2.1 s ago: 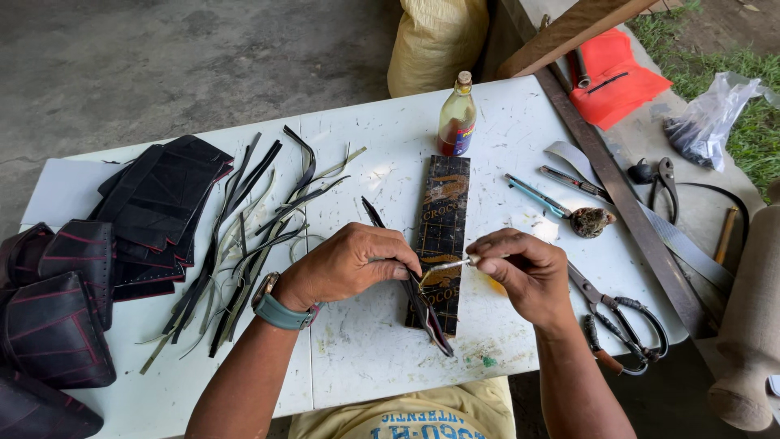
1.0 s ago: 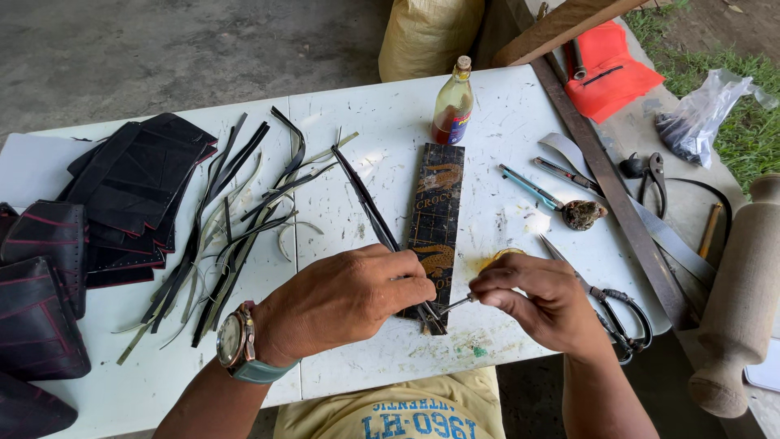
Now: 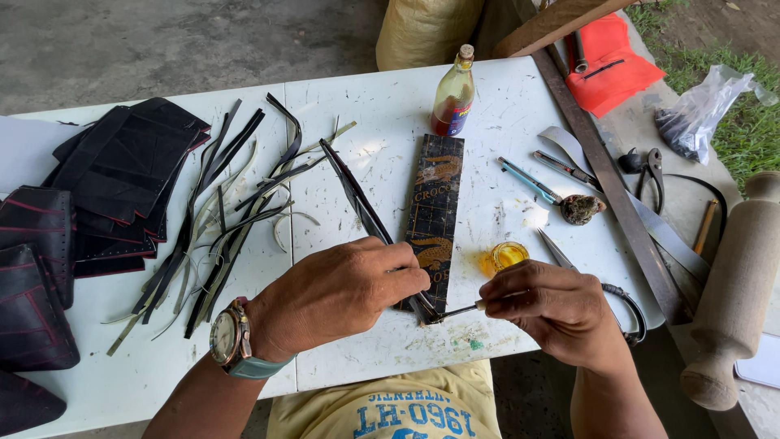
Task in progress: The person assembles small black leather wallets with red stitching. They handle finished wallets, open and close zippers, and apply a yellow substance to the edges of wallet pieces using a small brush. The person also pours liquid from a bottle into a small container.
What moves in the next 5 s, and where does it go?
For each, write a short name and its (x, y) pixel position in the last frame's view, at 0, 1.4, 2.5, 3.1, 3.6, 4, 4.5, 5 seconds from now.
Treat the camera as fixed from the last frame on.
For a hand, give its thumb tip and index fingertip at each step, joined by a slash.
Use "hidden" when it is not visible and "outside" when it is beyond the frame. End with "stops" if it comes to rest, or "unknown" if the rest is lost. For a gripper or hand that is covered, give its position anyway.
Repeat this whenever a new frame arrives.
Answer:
black leather wallet piece: (378, 232) (478, 348) hidden (391, 187) (370, 133) (384, 148) (389, 183) (445, 198)
small wooden-handled applicator tool: (472, 307) (450, 303) (570, 278) (559, 279) (549, 287) (580, 269) (591, 256) (601, 248)
left hand: (387, 283)/(417, 284) (406, 299)/(412, 288) (332, 184)/(332, 174) (301, 170)/(303, 168) (303, 161)/(302, 158) (295, 167)/(305, 161) (302, 197)/(312, 192) (356, 212)/(360, 205)
right hand: (501, 315)/(495, 314) (470, 293)/(470, 285) (592, 278)/(573, 273) (574, 280)/(557, 277) (562, 286)/(548, 285) (586, 285)/(581, 281) (589, 266)/(591, 258) (596, 260)/(601, 252)

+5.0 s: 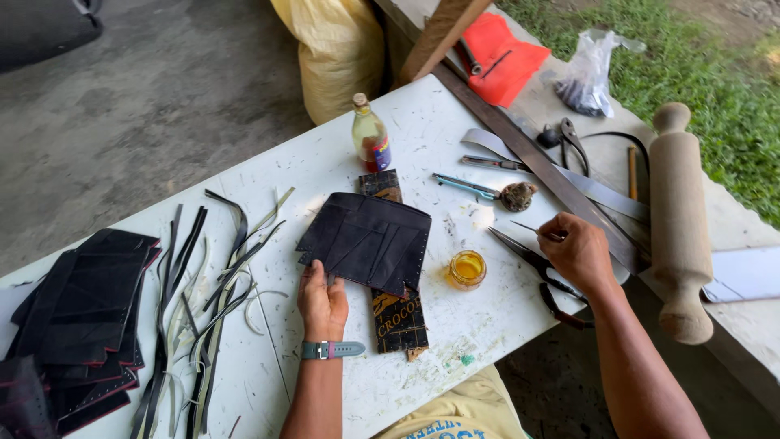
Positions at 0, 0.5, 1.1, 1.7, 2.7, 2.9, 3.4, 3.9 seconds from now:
black leather wallet piece: (368, 240) (352, 238) (359, 228) stops
glass bottle of yellow glue: (370, 138) (370, 138) (370, 138) (430, 178) (385, 216) (410, 203) (433, 201) (436, 198)
small bottle cap: (360, 99) (360, 99) (360, 99) (485, 182) (727, 212) (747, 228) (743, 230) (732, 227)
left hand: (314, 263)/(317, 254) (345, 228)/(341, 211) (378, 172)/(346, 147) (427, 202)/(430, 148) (396, 239)/(422, 210) (430, 240)/(446, 215) (452, 242)/(455, 228) (454, 246)/(459, 228)
right hand: (542, 239)/(544, 231) (495, 281)/(511, 222) (471, 288)/(489, 210) (480, 184)/(493, 153) (739, 235)/(760, 214) (756, 248)/outside (743, 253)/(777, 232) (730, 249)/(756, 234)

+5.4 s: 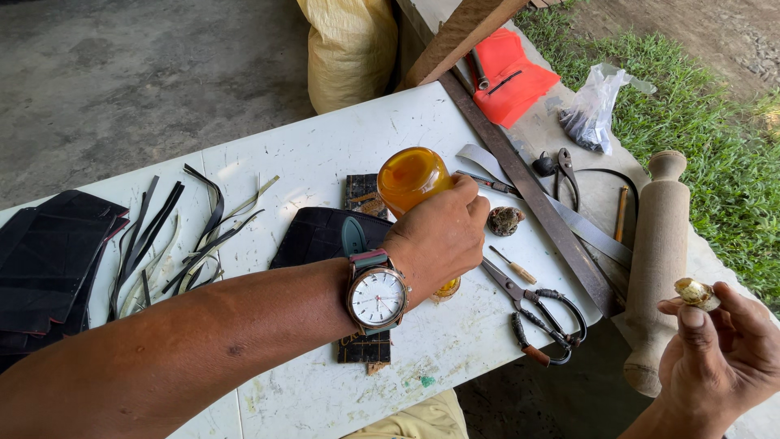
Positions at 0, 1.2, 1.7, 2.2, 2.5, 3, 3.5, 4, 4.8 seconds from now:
glass bottle of yellow glue: (419, 199) (416, 203) (389, 225) (380, 237) (383, 235) (383, 228) (384, 224) (415, 205) (370, 133)
small bottle cap: (695, 293) (593, 287) (496, 274) (461, 261) (456, 258) (460, 250) (461, 247) (478, 195) (384, 101)
left hand: (442, 251)/(448, 234) (437, 255)/(443, 236) (403, 236)/(421, 220) (380, 249)/(411, 220) (381, 249)/(416, 221) (389, 246)/(415, 212) (388, 249)/(415, 205) (422, 250)/(414, 160) (353, 240)/(353, 198)
right hand: (692, 311)/(715, 304) (597, 302)/(616, 281) (506, 289)/(511, 269) (463, 276)/(468, 260) (456, 275)/(461, 257) (459, 273)/(463, 247) (502, 259)/(514, 214) (441, 212)/(457, 171) (371, 122)/(381, 84)

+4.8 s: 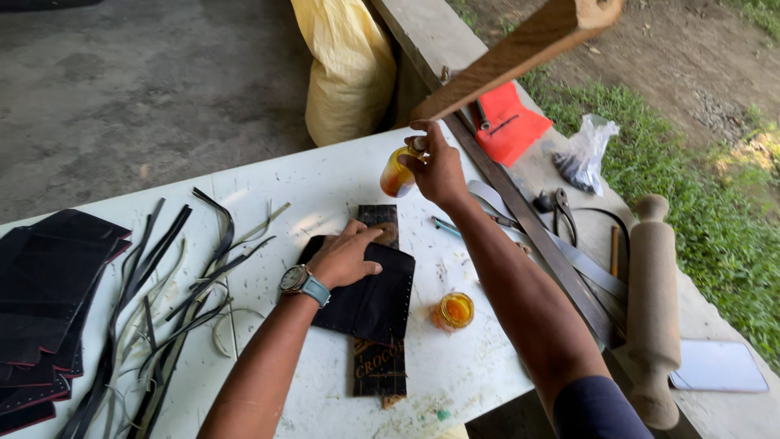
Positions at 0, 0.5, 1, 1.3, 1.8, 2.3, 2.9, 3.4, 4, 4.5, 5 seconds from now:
black leather wallet piece: (360, 293) (357, 297) (380, 285) (426, 375) outside (388, 413) (382, 340) (431, 354) (483, 366) (467, 373) (438, 368)
glass bottle of yellow glue: (402, 169) (389, 182) stops
small bottle cap: (419, 143) (394, 146) stops
left hand: (378, 270)/(378, 229) (375, 279)/(373, 252) (323, 240)/(307, 229) (357, 337)/(362, 304) (360, 385)/(379, 368) (328, 335)/(331, 301) (311, 324)/(306, 302) (346, 336)/(343, 306) (357, 355)/(372, 324) (348, 363)/(375, 333) (340, 350)/(345, 322)
right hand: (403, 160)/(415, 126) (379, 165)/(394, 128) (441, 273)/(467, 202) (426, 299)/(444, 228) (457, 292)/(427, 243) (416, 321)/(421, 249) (457, 351)/(459, 312) (454, 350)/(455, 315) (500, 380)/(487, 308) (457, 377)/(451, 305) (469, 345)/(458, 305)

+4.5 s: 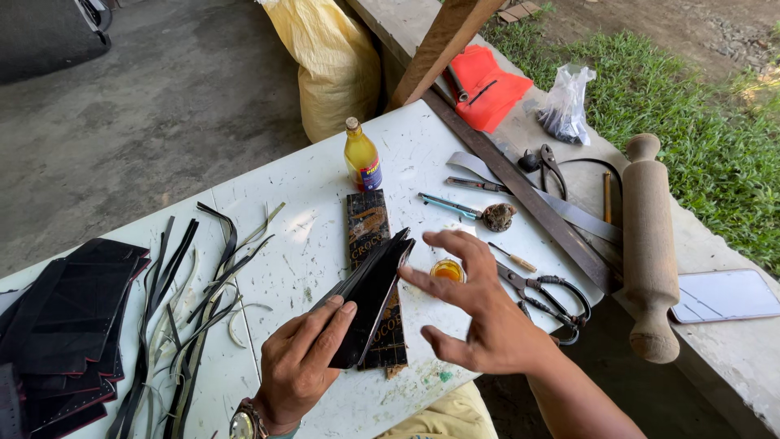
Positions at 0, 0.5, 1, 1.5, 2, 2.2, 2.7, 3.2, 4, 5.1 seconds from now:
black leather wallet piece: (364, 299) (347, 293) (356, 296) (374, 297) (369, 292) (369, 292) (363, 300) (366, 303) (368, 299) (311, 306)
left hand: (332, 333)/(347, 300) (321, 322)/(316, 294) (325, 330)/(327, 297) (329, 337)/(345, 296) (331, 337)/(340, 293) (337, 332)/(341, 295) (330, 334)/(339, 296) (325, 337)/(341, 303) (330, 331)/(339, 297) (275, 311)/(263, 277)
right hand: (429, 330)/(410, 262) (455, 305)/(442, 268) (465, 315)/(448, 275) (450, 364)/(421, 253) (408, 377)/(382, 296) (405, 384)/(372, 312) (401, 351)/(375, 293) (417, 331)/(396, 287) (393, 371)/(363, 321) (450, 299)/(443, 264)

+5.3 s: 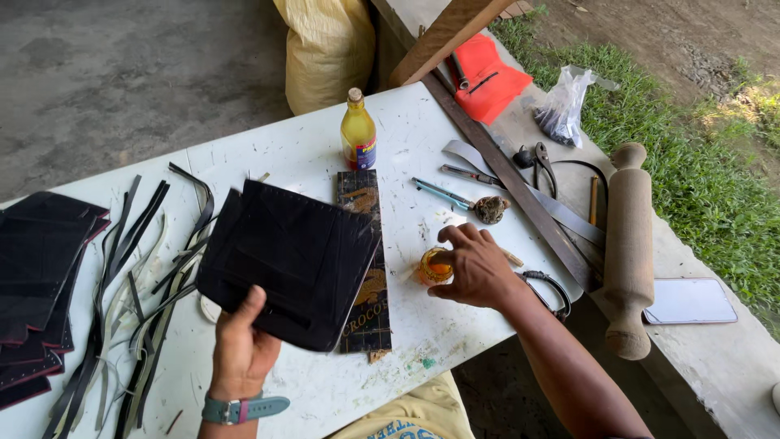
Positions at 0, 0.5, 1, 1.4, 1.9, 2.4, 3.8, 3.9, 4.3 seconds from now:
black leather wallet piece: (290, 266) (315, 294) (320, 303) (343, 326) (332, 331) (329, 337) (328, 320) (293, 283) (321, 273)
left hand: (255, 284)/(257, 255) (282, 288)/(289, 270) (287, 295)/(292, 275) (322, 298)/(329, 269) (317, 302)/(329, 275) (320, 307)/(337, 287) (300, 332)/(306, 297) (283, 326)/(286, 288) (300, 297)/(298, 271)
right hand: (430, 292)/(432, 263) (453, 303)/(446, 267) (456, 312)/(426, 255) (434, 317)/(399, 264) (419, 336)/(383, 275) (401, 336)/(376, 276) (430, 291)/(433, 265) (435, 292)/(429, 258) (483, 303)/(466, 270)

